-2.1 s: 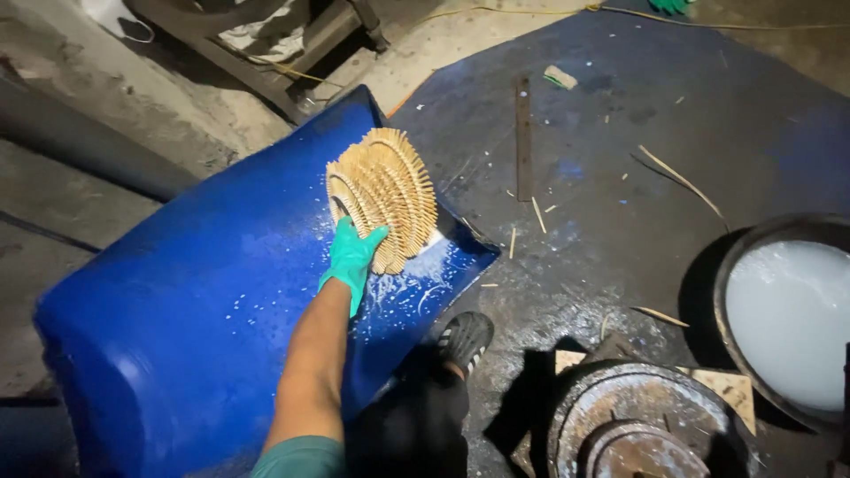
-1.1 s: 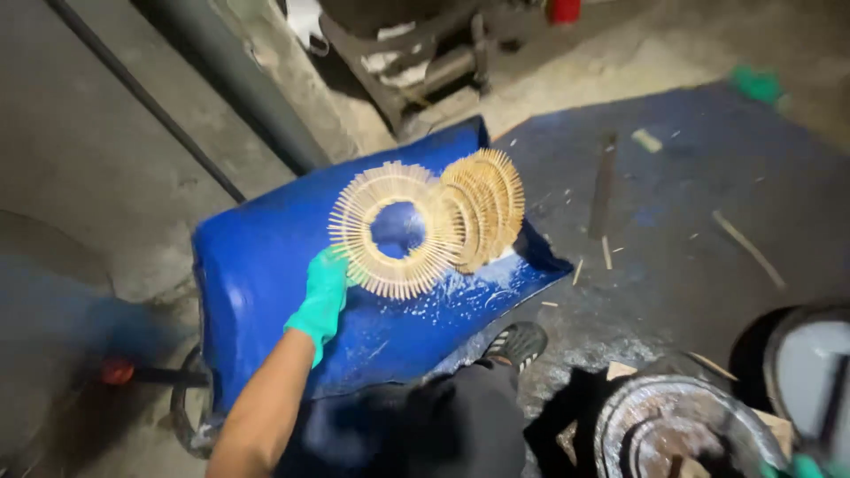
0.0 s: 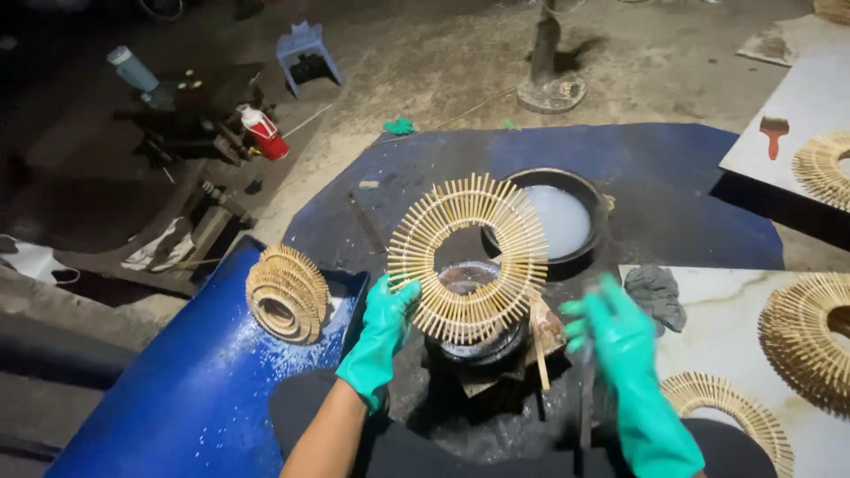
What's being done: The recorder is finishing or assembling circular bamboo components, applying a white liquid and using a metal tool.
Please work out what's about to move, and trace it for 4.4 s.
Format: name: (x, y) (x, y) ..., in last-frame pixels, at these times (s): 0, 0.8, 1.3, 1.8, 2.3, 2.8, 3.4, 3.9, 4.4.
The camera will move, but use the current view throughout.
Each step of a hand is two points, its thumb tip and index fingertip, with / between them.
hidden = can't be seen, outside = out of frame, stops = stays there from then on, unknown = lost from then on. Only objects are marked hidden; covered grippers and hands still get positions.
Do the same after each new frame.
spoked bamboo ring: (467, 259) (480, 261) (473, 259) (480, 267) (475, 265) (489, 272) (477, 260) (478, 271) (479, 269)
long flat metal blade: (587, 385) (529, 389) (545, 410) (530, 391) (528, 393) (526, 384) (546, 414) (528, 384) (540, 402)
left hand: (416, 285)/(413, 272) (421, 288)/(418, 273) (424, 289)/(419, 275) (427, 287)/(422, 271) (424, 291)/(420, 277) (434, 293)/(426, 272) (425, 287)/(418, 274) (432, 294)/(427, 277) (426, 292)/(418, 278)
right hand: (588, 296)/(596, 277) (504, 347)/(494, 331) (502, 338)/(493, 324) (501, 347)/(491, 334) (500, 336)/(491, 329) (502, 344)/(492, 327) (505, 347)/(496, 331) (505, 341)/(497, 323) (505, 353)/(493, 338)

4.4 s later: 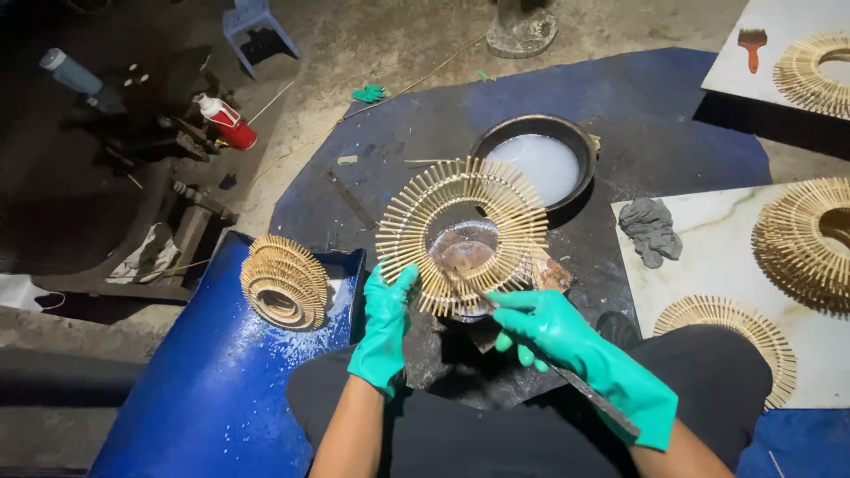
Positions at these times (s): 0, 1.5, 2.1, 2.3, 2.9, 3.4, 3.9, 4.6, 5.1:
spoked bamboo ring: (462, 236) (461, 224) (468, 225) (458, 227) (460, 236) (424, 219) (405, 221) (402, 230) (458, 249)
long flat metal blade: (538, 352) (535, 322) (533, 342) (526, 334) (535, 349) (623, 374) (526, 334) (584, 359) (543, 263)
left hand: (412, 268)/(403, 255) (412, 264)/(404, 252) (413, 264)/(401, 245) (416, 271)/(403, 251) (408, 270)/(398, 259) (384, 272)/(376, 256) (378, 276)/(370, 261) (370, 276)/(366, 264) (386, 241)/(391, 230)
right hand: (497, 311)/(485, 300) (505, 285)/(495, 274) (497, 304)/(486, 289) (496, 295)/(483, 283) (494, 308)/(481, 301) (567, 292)/(563, 276) (513, 334)/(519, 336) (545, 301)/(553, 283) (543, 254)/(527, 246)

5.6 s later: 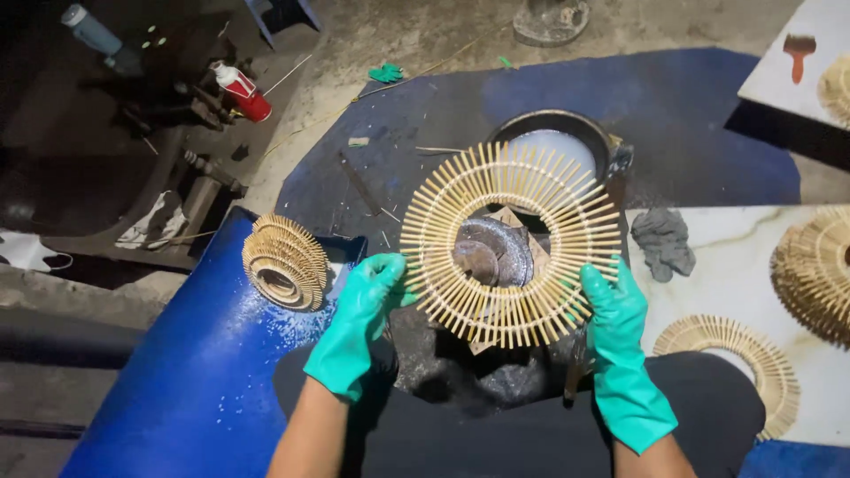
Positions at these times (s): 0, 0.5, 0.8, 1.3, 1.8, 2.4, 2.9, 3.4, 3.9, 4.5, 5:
left hand: (399, 262)/(404, 260) (406, 258)/(411, 263) (409, 264)/(409, 264) (408, 262)/(415, 268) (409, 268)/(407, 263) (411, 269)/(412, 268) (415, 269)/(415, 264) (418, 274)/(417, 271) (413, 269)/(418, 271) stops

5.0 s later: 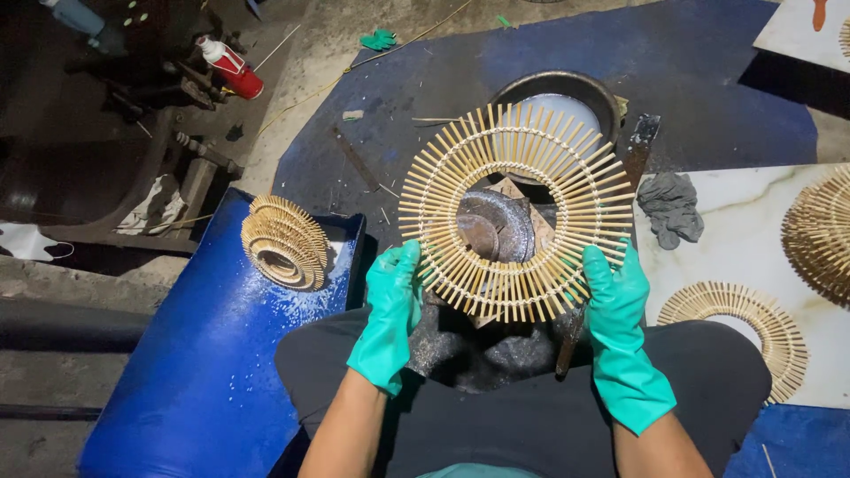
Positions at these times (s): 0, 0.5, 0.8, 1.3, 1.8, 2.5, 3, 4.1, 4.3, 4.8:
spoked bamboo ring: (515, 214) (514, 215) (523, 207) (524, 205) (522, 204) (527, 211) (526, 211) (458, 215) (434, 214) (450, 204)
long flat metal blade: (606, 243) (603, 248) (610, 246) (614, 241) (613, 241) (619, 245) (615, 247) (588, 256) (558, 264) hidden
left hand: (411, 247)/(420, 252) (412, 249)/(421, 254) (425, 258)/(430, 260) (419, 260)/(427, 263) (423, 261)/(427, 264) (424, 263)/(438, 265) (425, 268)/(432, 273) (397, 259)/(406, 248) (392, 263)/(396, 251) (416, 255)/(421, 243)
right hand: (590, 253)/(603, 229) (591, 251)/(598, 234) (597, 251)/(608, 227) (599, 251)/(609, 228) (598, 253)/(608, 232) (605, 254)/(618, 230) (601, 256)/(612, 232) (579, 229)/(576, 226) (555, 258)/(563, 252) (533, 262)/(532, 241)

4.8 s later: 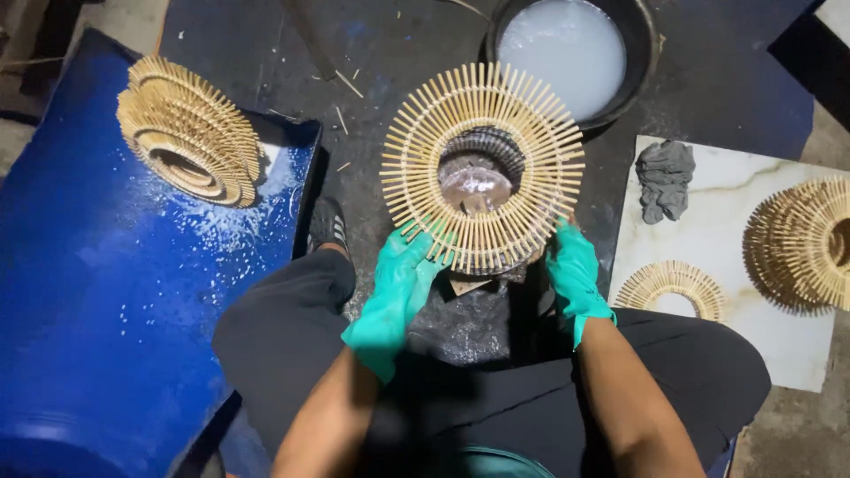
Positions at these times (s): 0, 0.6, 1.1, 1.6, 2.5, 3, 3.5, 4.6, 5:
spoked bamboo ring: (482, 167) (503, 174) (487, 191) (478, 199) (471, 205) stops
left hand: (427, 236)/(431, 213) (471, 297)/(474, 293) (515, 270)/(507, 228) (522, 252)/(508, 219) (526, 254)/(509, 222) (521, 260)/(500, 222) (517, 261)/(503, 226) stops
right hand: (553, 243)/(558, 217) (567, 227)/(554, 223) (558, 226)/(544, 225) (554, 252)/(546, 259) (550, 254)/(548, 263) (553, 248)/(548, 251) (548, 250)/(544, 257) (547, 262)/(552, 272) (552, 264)/(552, 272)

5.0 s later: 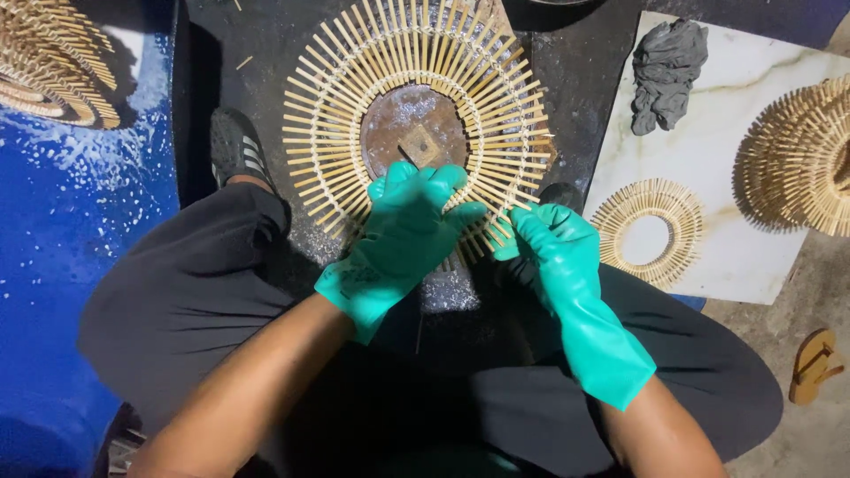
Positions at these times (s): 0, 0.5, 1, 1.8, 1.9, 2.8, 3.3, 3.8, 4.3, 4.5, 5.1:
spoked bamboo ring: (416, 129) (417, 126) (416, 123) (465, 145) (472, 151) (285, 127) (361, 199) (465, 212) (499, 90) (462, 77) (498, 76)
long flat metal blade: hidden hidden hidden hidden hidden (566, 152) (602, 207) (635, 212) (580, 239) (583, 296) (552, 406)
left hand: (479, 216)/(461, 177) (480, 216)/(462, 169) (476, 214)/(460, 180) (419, 179)/(399, 135) (376, 142)/(340, 89) (189, 207)/(172, 171) (209, 236)/(196, 168) (510, 146)/outside (448, 267)/(440, 206) (380, 229)/(380, 186) (332, 162)/(320, 122)
right hand: (522, 214)/(520, 223) (520, 212)/(508, 223) (517, 210)/(516, 227) (577, 183)/(563, 176) (589, 183)/(574, 174) (560, 176)/(574, 179) (598, 164)/(587, 170) (601, 216)/(586, 197) (598, 202)/(577, 202) (696, 253)/(653, 207) (550, 387)/(523, 297)

